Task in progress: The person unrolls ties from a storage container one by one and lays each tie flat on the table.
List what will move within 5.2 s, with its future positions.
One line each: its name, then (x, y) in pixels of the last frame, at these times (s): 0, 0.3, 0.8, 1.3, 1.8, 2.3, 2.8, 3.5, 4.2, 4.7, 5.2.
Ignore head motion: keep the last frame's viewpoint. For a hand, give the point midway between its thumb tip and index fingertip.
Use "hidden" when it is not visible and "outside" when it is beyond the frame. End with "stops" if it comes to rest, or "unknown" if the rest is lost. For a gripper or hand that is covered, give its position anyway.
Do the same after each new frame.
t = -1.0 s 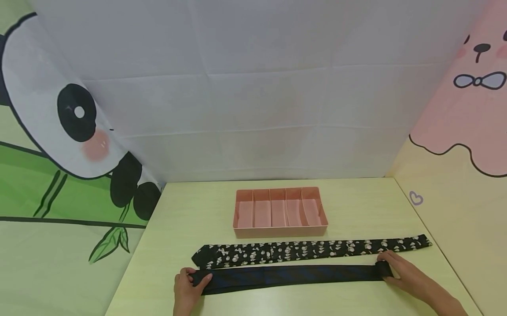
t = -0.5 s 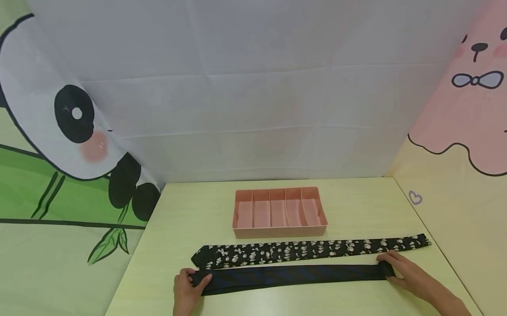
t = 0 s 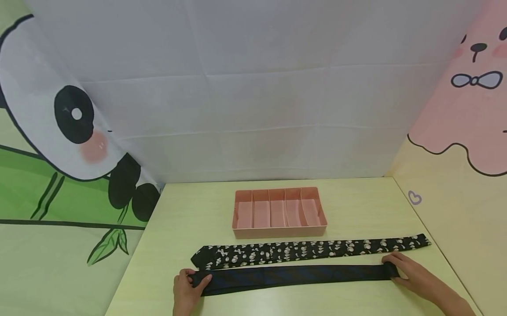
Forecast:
dark navy tie: (295, 275) (296, 275) (298, 275) (299, 275) (300, 274) (302, 274) (304, 274) (305, 274) (307, 274) (309, 274) (311, 274)
right hand: (377, 271) (381, 272) (385, 272) (385, 270) (388, 269) (391, 269) (394, 271) (399, 269) (403, 269) (408, 269) (414, 269)

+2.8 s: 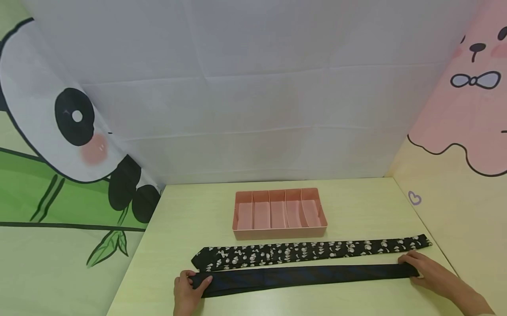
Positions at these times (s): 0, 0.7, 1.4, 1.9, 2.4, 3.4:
right hand: (395, 271) (400, 270) (404, 270) (409, 270) (415, 270) (421, 266)

